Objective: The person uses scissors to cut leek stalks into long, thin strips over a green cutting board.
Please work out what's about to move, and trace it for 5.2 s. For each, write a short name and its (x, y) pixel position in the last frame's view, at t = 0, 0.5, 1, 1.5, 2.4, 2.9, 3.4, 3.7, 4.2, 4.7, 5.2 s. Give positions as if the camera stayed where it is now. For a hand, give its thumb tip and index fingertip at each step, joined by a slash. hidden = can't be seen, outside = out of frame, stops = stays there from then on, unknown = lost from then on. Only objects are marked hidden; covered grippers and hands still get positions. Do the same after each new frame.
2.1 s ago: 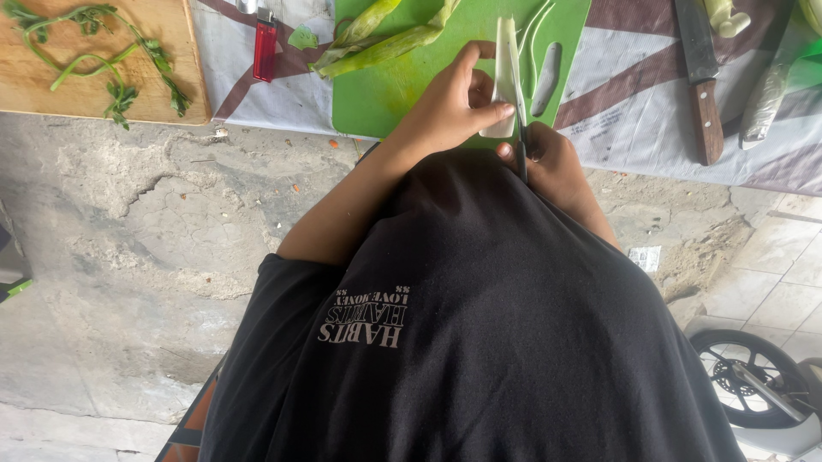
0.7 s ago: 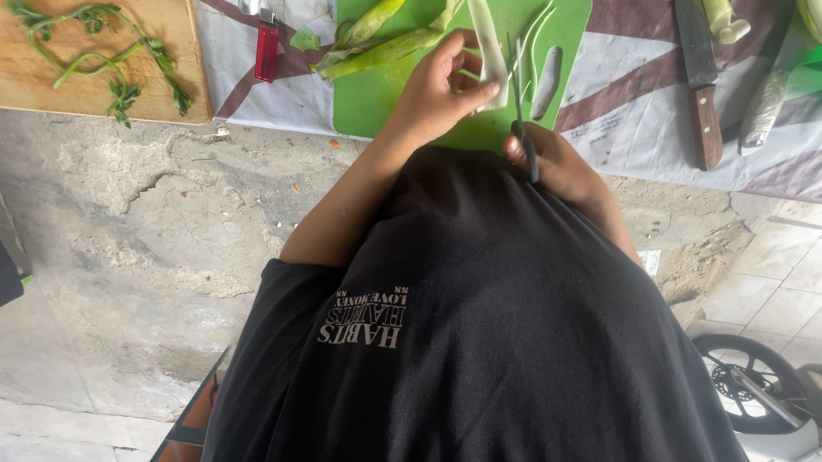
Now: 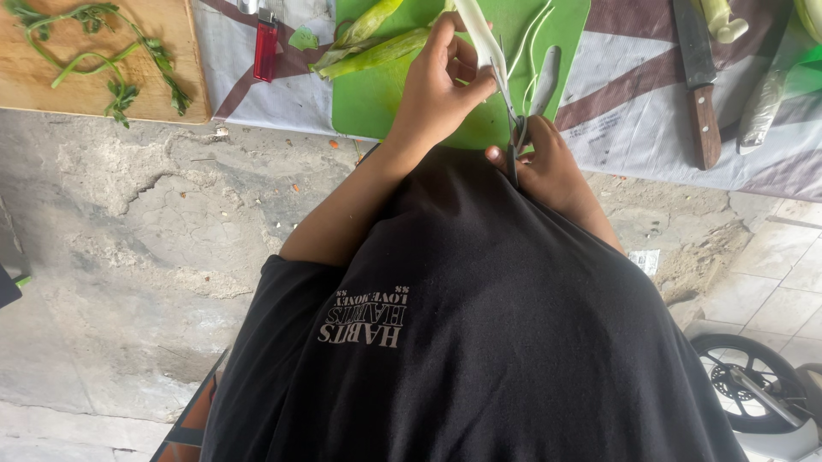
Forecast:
black-handled scissors: (511, 115) (513, 112) (515, 111) (517, 110) (512, 107) (518, 87) (523, 79) (533, 72) (508, 81) (442, 101) (449, 120)
pale leek piece: (480, 36) (489, 41) (489, 44) (498, 58) (496, 84) (504, 98) (446, 68) (443, 56) (439, 31) (371, 17) (344, 38)
left hand: (493, 70)/(485, 27) (496, 76)/(480, 29) (498, 75)/(487, 37) (507, 97)/(497, 53) (495, 128)/(484, 20) (494, 144)/(507, 91) (457, 98)/(456, 71) (458, 84)/(451, 77) (454, 42)/(459, 42) (379, 25)/(378, 10) (338, 55)/(351, 64)
right hand: (485, 155)/(513, 141) (487, 151)/(517, 137) (491, 151)/(514, 145) (493, 150)/(515, 147) (491, 148)/(512, 148) (502, 122)/(509, 123) (567, 97)/(491, 143) (553, 92)/(503, 129) (510, 121)/(470, 137) (451, 157)/(468, 127) (458, 173)/(439, 154)

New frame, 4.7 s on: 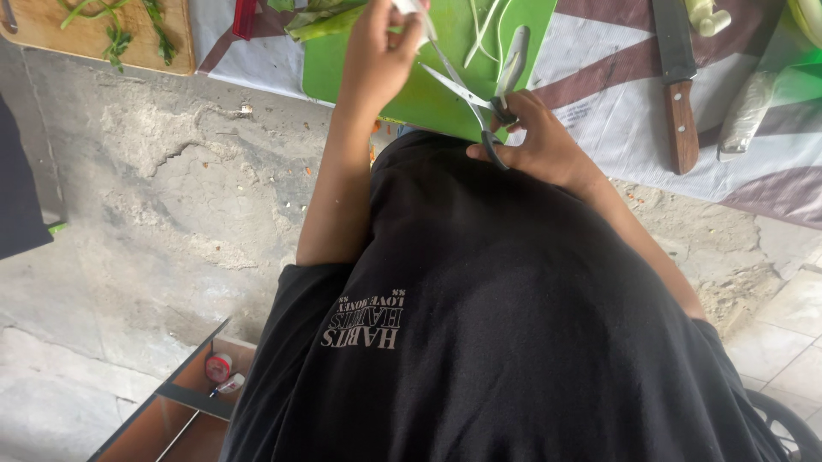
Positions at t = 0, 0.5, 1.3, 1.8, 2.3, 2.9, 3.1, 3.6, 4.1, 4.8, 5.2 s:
black-handled scissors: (473, 100) (478, 122) (542, 38) (502, 76) (465, 94) (465, 97) (465, 98) (475, 91) (497, 66) (461, 100) (462, 98)
pale leek piece: (411, 8) (381, 26) (439, 19) outside outside outside (450, 11) (461, 54) (463, 92) outside outside
left hand: (417, 16)/(418, 1) (373, 44)/(385, 53) (438, 37)/(447, 39) (451, 8)/(443, 7) (451, 27)/(436, 21) (450, 38)/(440, 43) (450, 54)/(433, 57) (452, 91)/(444, 92) (443, 123)/(440, 116) (454, 29)/(448, 21) (452, 33)/outside
right hand: (475, 158)/(496, 129) (480, 177)/(463, 155) (534, 81)/(567, 54) (462, 126)/(493, 92) (427, 139)/(462, 128) (429, 141)/(459, 139) (431, 144)/(459, 139) (441, 136)/(464, 133) (469, 105)/(470, 112) (430, 134)/(457, 123) (433, 134)/(456, 140)

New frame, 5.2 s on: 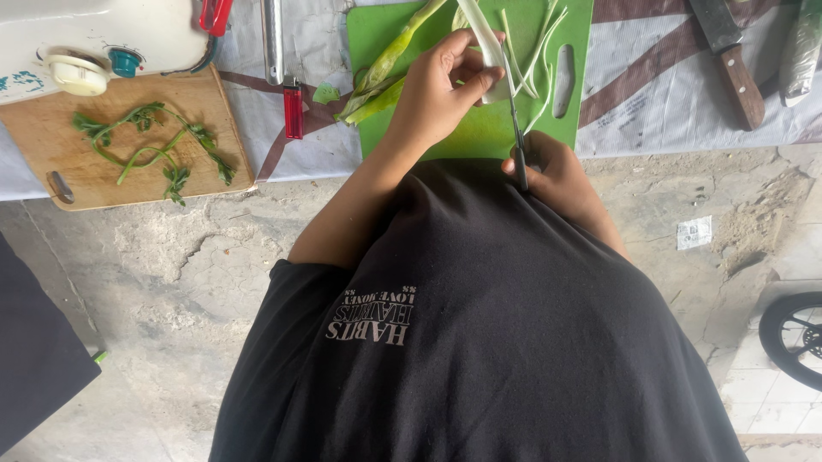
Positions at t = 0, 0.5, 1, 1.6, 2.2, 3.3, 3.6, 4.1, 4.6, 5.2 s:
black-handled scissors: (516, 126) (518, 122) (520, 116) (531, 104) (527, 113) (513, 122) (514, 121) (514, 116) (520, 114) (529, 106)
pale leek piece: (489, 46) (496, 58) (506, 95) (519, 109) (489, 58) (492, 51) (493, 54) (492, 51) (510, 98) (486, 61)
left hand: (502, 75)/(503, 34) (509, 97)/(509, 25) (507, 129)/(497, 51) (523, 123)/(516, 126) (493, 78)/(504, 59) (494, 75)/(497, 27) (503, 77)/(503, 28) (500, 77)/(500, 23) (511, 125)/(508, 40) (491, 84)/(486, 39)
right hand: (501, 168)/(517, 164) (504, 167)/(515, 157) (506, 160)/(517, 153) (519, 147)/(519, 141) (523, 154)/(512, 160) (497, 167)/(515, 163) (498, 167)/(516, 161) (498, 163)/(518, 166) (507, 163)/(514, 156) (525, 149)/(514, 157)

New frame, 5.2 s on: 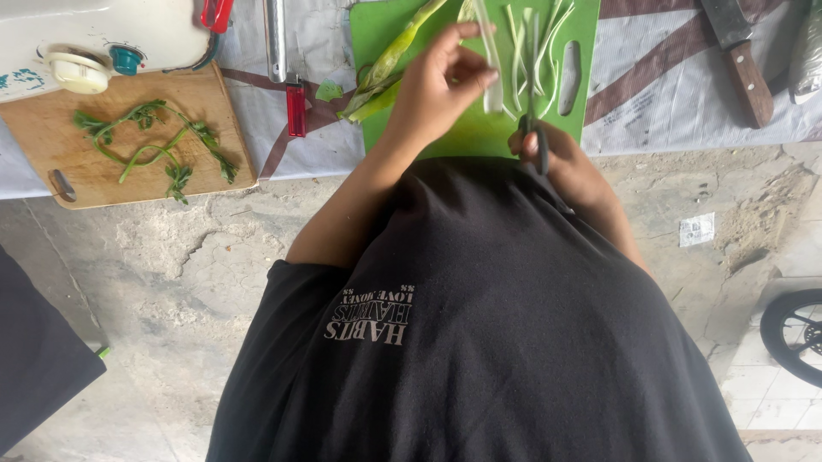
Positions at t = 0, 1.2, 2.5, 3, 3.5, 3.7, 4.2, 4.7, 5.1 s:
black-handled scissors: (532, 100) (511, 118) (517, 110) (518, 117) (512, 120) (510, 120) (509, 116) stops
pale leek piece: (489, 54) (488, 51) (497, 122) (488, 37) (489, 37) (486, 40) (485, 46) (489, 71) (498, 86)
left hand: (493, 78)/(489, 32) (491, 67)/(488, 13) (499, 135)/(489, 18) (486, 47)/outside (488, 52)/outside (481, 52)/outside (488, 64)/outside (495, 96)/outside (503, 109)/(483, 1)
right hand: (528, 144)/(516, 152) (497, 165)/(511, 157) (512, 152)/(511, 149) (510, 164)/(511, 160) (501, 163)/(511, 161) (500, 164)/(514, 164) (500, 162)/(514, 167) stops

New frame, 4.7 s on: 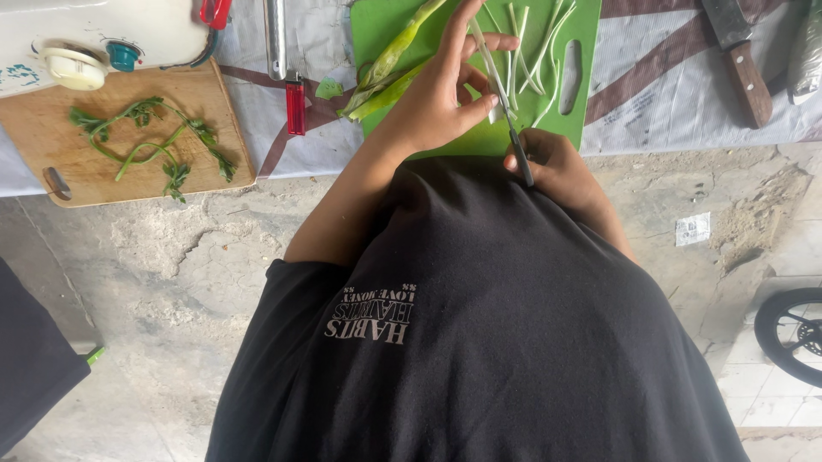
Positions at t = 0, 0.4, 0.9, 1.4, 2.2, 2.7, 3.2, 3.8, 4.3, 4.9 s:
black-handled scissors: (507, 113) (510, 112) (519, 110) (517, 111) (534, 97) (547, 114) (526, 133) (525, 132) (525, 130) (532, 131)
pale leek piece: (489, 72) (498, 87) (511, 40) (509, 52) (516, 91) (502, 73) (500, 63) (494, 58) (500, 66) (497, 65)
left hand: (496, 96)/outside (504, 110)/(482, 2) (506, 66)/(467, 2) (508, 73)/(500, 75) (515, 119)/(506, 121) (490, 46)/(489, 54) (486, 39)/(484, 46) (470, 27)/(474, 35) (483, 37)/(483, 48) (476, 33)/(481, 42)
right hand: (502, 164)/(514, 165) (504, 158)/(512, 159) (508, 155)/(514, 154) (504, 160)/(512, 157) (526, 139)/(515, 146) (552, 160)/(533, 169) (527, 183)/(529, 174) (528, 181)/(531, 176) (524, 179)/(533, 178) (534, 188)/(534, 174)

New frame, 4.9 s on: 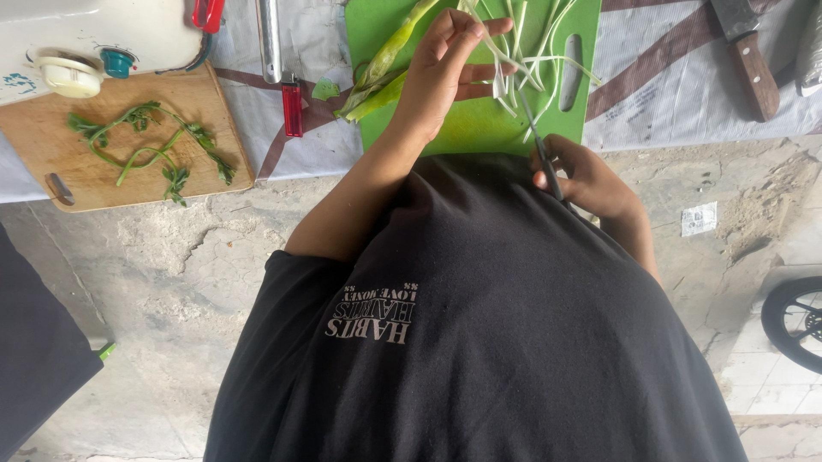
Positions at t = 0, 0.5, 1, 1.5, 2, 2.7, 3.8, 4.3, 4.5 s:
black-handled scissors: (533, 126) (582, 77) (597, 63) (575, 56) (587, 39) (634, 21) outside outside outside
pale leek piece: (496, 59) (525, 91) (519, 109) (503, 89) hidden hidden hidden hidden hidden
short pale green leek piece: hidden hidden hidden hidden hidden outside outside outside (597, 51)
bunch of thin leek strips: (532, 54) (532, 54) (532, 54) (532, 61) (547, 65) (574, 25) stops
left hand: (474, 27)/(479, 36) (522, 77)/(522, 83) (523, 114)/(518, 114) (490, 94)/(492, 73) (509, 80)/(524, 51) (510, 59)/(508, 20) (496, 55)/(491, 36) (584, 90)/(582, 56) (566, 81)/(560, 77)
right hand: (536, 184)/(536, 169) (532, 113)/(569, 72) (556, 93)/(592, 68) (554, 85)/(578, 70) (584, 86)/(609, 66) (580, 69)/(614, 54) outside outside (579, 56)/(616, 21)

